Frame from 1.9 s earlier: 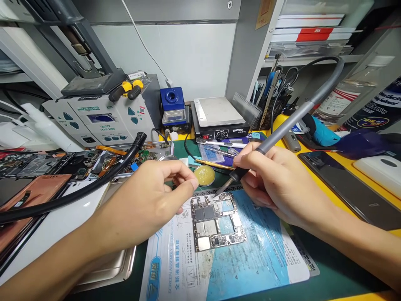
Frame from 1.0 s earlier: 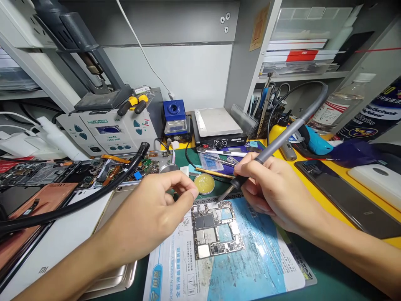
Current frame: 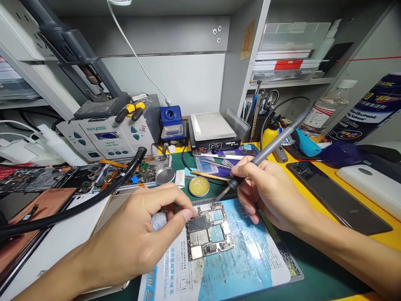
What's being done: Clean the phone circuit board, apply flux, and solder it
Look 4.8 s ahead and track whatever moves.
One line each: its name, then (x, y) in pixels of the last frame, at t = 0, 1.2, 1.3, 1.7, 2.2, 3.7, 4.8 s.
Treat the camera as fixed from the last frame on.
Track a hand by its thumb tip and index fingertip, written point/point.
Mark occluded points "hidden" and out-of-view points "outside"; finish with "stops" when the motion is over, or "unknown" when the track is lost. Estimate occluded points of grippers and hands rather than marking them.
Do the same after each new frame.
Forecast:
grey soldering iron: (263, 156) (261, 158) (261, 159) (260, 161) (259, 162) (256, 161) (255, 162)
left hand: (192, 210)/(192, 220) (194, 201)/(192, 209) (193, 200)/(192, 209) (194, 202)/(192, 208) (192, 197)/(192, 205) (187, 194)/(188, 201) (191, 198)/(191, 201)
right hand: (230, 170)/(243, 178) (229, 172)/(242, 182) (229, 173)/(239, 185) (230, 175)/(240, 186) (228, 177)/(234, 184) (222, 175)/(232, 186) (225, 178)/(242, 197)

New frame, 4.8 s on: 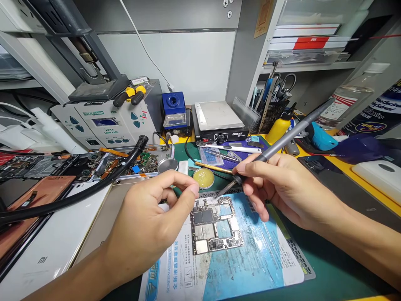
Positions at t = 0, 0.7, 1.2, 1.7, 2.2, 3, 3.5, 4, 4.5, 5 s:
grey soldering iron: (271, 152) (270, 153) (270, 153) (271, 152) (272, 152) (272, 151) (275, 150) (279, 148) stops
left hand: (196, 190)/(196, 193) (197, 190)/(196, 193) (197, 190)/(196, 193) (197, 189)/(197, 193) (197, 190)/(197, 196) (198, 189)/(200, 197) (198, 189)/(201, 196) stops
right hand: (234, 170)/(253, 191) (234, 170)/(250, 190) (233, 168)/(251, 189) (232, 173)/(248, 189) (233, 174)/(252, 187) (233, 175)/(246, 185) (234, 170)/(252, 191) stops

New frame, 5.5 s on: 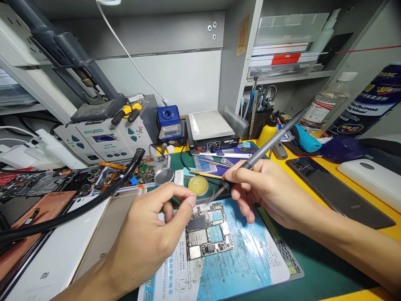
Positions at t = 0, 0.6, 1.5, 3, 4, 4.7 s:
grey soldering iron: (259, 155) (261, 158) (266, 163) (270, 169) (269, 191) (268, 192)
right hand: (223, 180)/(235, 196) (225, 181)/(227, 185) (230, 190)/(228, 190) (222, 196)/(226, 195) (223, 205)/(225, 208) (223, 205)/(225, 209)

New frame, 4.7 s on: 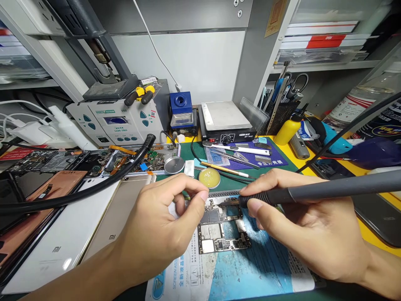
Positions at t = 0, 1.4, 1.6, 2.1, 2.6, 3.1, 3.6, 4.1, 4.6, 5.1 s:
grey soldering iron: (304, 192) (312, 170) (316, 168) (315, 169) (313, 170) stops
thin solder wire: (211, 196) (213, 202) (213, 205) hidden hidden hidden hidden hidden hidden hidden
left hand: (200, 191)/(207, 198) (204, 199)/(211, 210) (202, 206)/(211, 215) (203, 217)/(213, 220) (203, 217)/(214, 222) (202, 220)/(211, 224) (206, 219)/(216, 222) (209, 221)/(216, 224) (210, 221)/(217, 221) (211, 219)/(217, 221)
right hand: (243, 201)/(246, 205) (250, 182)/(254, 189) (250, 181)/(253, 186) (250, 187)/(252, 187) (247, 189)/(250, 187) stops

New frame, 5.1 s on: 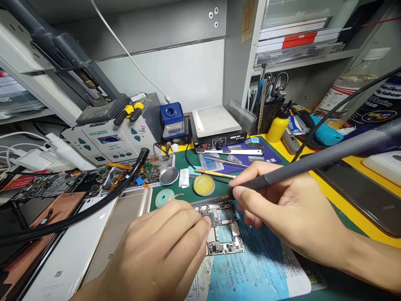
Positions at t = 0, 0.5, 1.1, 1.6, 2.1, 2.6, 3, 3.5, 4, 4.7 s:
grey soldering iron: (291, 171) (283, 159) (275, 158) (271, 161) (276, 160) (279, 166) (276, 168) (275, 168) (277, 167) (280, 165)
thin solder wire: hidden hidden (207, 213) (206, 212) (200, 207) (192, 198) (200, 205) stops
left hand: (202, 229)/(209, 229) (195, 221)/(206, 224) (194, 218)/(205, 222) (194, 216)/(205, 222) (187, 211)/(198, 214) (181, 198)/(192, 206) (188, 207)/(200, 214) stops
right hand: (232, 195)/(235, 193) (232, 178)/(240, 188) (232, 180)/(240, 190) (231, 179)/(238, 189) (232, 178)/(237, 183) (231, 184)/(236, 187) (234, 187)/(236, 188) (234, 187)/(235, 188) (233, 189)/(235, 188) (231, 189)/(235, 188)

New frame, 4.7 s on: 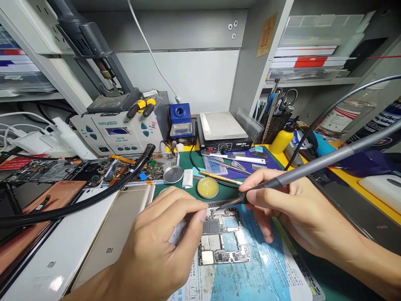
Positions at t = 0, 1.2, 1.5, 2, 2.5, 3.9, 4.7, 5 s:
right hand: (242, 194)/(244, 193) (243, 195)/(245, 192) (243, 194)/(244, 193) (245, 191)/(244, 189) (244, 187)/(248, 192) (242, 188)/(253, 196) (242, 184)/(252, 195) (244, 185)/(252, 197)

